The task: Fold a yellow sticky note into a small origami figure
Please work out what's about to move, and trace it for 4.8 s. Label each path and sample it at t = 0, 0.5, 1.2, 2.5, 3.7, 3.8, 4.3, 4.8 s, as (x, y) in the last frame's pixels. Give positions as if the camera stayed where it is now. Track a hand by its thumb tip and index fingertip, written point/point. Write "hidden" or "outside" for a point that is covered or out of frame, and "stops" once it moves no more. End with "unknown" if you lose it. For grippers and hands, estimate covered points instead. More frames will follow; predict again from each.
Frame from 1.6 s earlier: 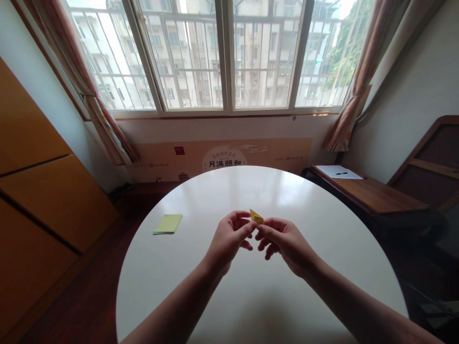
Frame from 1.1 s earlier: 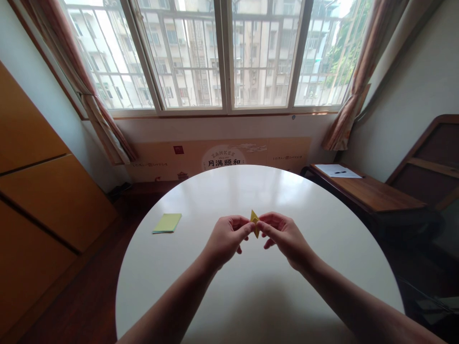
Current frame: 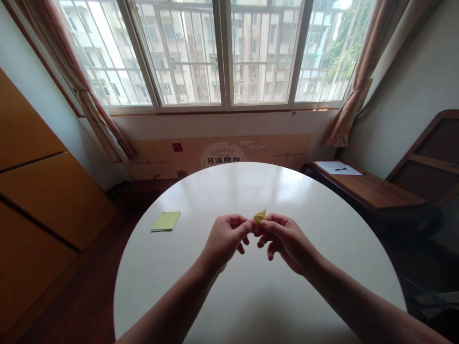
left hand: (257, 223)/(255, 232) (257, 223)/(251, 234) (258, 223)/(258, 230) (263, 229)/(261, 241) (260, 227)/(258, 232) (259, 228)/(258, 232) (257, 231)/(254, 234) (256, 236)/(252, 239)
right hand: (259, 222)/(256, 227) (257, 223)/(256, 230) (260, 222)/(264, 230) (260, 223)/(263, 232) (258, 226)/(260, 235) (259, 226)/(260, 234) (256, 228)/(260, 237) (262, 221)/(262, 229)

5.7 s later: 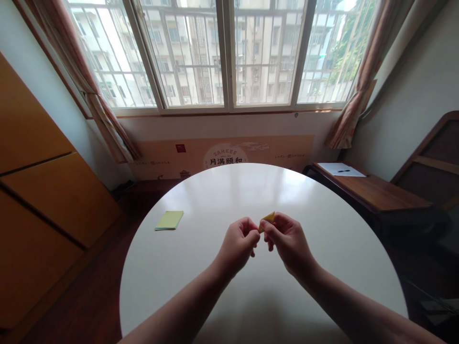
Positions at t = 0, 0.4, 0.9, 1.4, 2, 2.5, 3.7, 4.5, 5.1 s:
folded yellow sticky note: (268, 221) (269, 216) (258, 214) (257, 218) (256, 216) (256, 215) (260, 216) (258, 219) (257, 221)
left hand: (259, 234)/(256, 237) (266, 233)/(265, 236) (264, 223)/(261, 236) (254, 222)/(255, 216) (254, 222)/(256, 217) (256, 222)/(256, 222) (251, 216)/(255, 223) (257, 223)/(258, 231) (253, 221)/(254, 233)
right hand: (261, 222)/(263, 231) (263, 217)/(266, 226) (259, 220)/(255, 226) (257, 223)/(252, 227) (255, 225)/(250, 228) (257, 222)/(251, 229) (266, 219)/(256, 226) (260, 224)/(258, 233) (258, 224)/(256, 230)

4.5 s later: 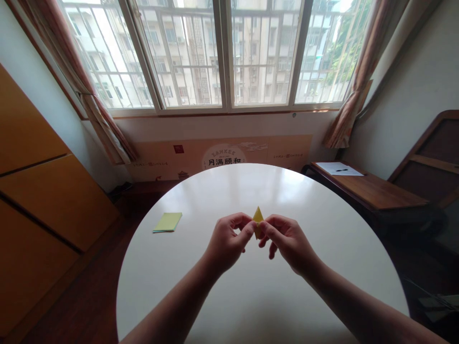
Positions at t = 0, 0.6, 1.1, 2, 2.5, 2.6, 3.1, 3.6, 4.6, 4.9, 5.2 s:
left hand: (257, 224)/(258, 232) (252, 222)/(254, 234) (255, 225)/(256, 235) (259, 226)/(257, 235) (260, 228)/(257, 234) (258, 226)/(253, 234) (256, 226)/(250, 233) (256, 222)/(254, 218) (250, 224)/(250, 221) (248, 226)/(252, 220) (251, 222)/(253, 225)

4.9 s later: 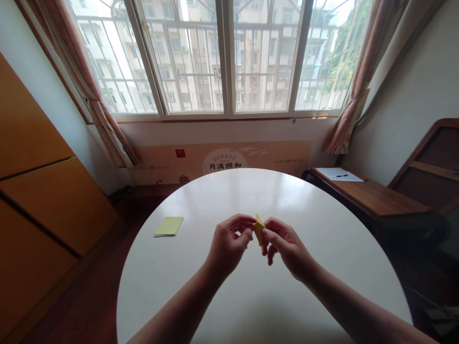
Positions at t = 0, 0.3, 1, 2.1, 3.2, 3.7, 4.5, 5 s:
right hand: (261, 232)/(261, 238) (261, 230)/(261, 237) (261, 227)/(261, 235) (259, 231)/(259, 220) (266, 228)/(261, 215) (266, 227)/(261, 214) (262, 233)/(259, 220) (262, 233)/(260, 223)

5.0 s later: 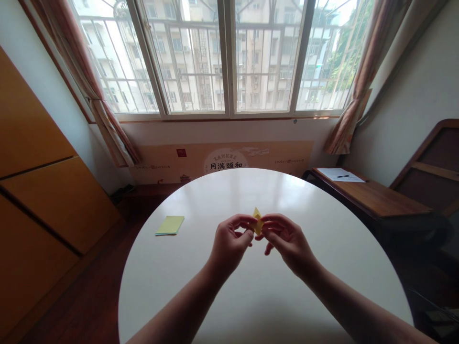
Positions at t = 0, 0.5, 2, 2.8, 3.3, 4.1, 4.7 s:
left hand: (252, 233)/(257, 225) (260, 228)/(259, 224) (256, 229)/(260, 225) (262, 227)/(258, 227) (259, 226)/(262, 224) stops

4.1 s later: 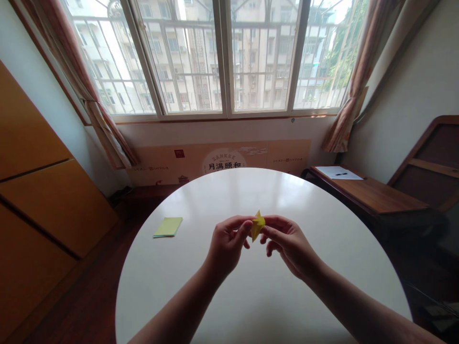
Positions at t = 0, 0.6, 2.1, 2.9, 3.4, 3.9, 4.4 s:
left hand: (254, 222)/(259, 223) (255, 224)/(254, 220) (259, 224)/(256, 228) (252, 225)/(253, 224) (253, 223)/(255, 224) (254, 224)/(254, 227) (247, 220)/(251, 227)

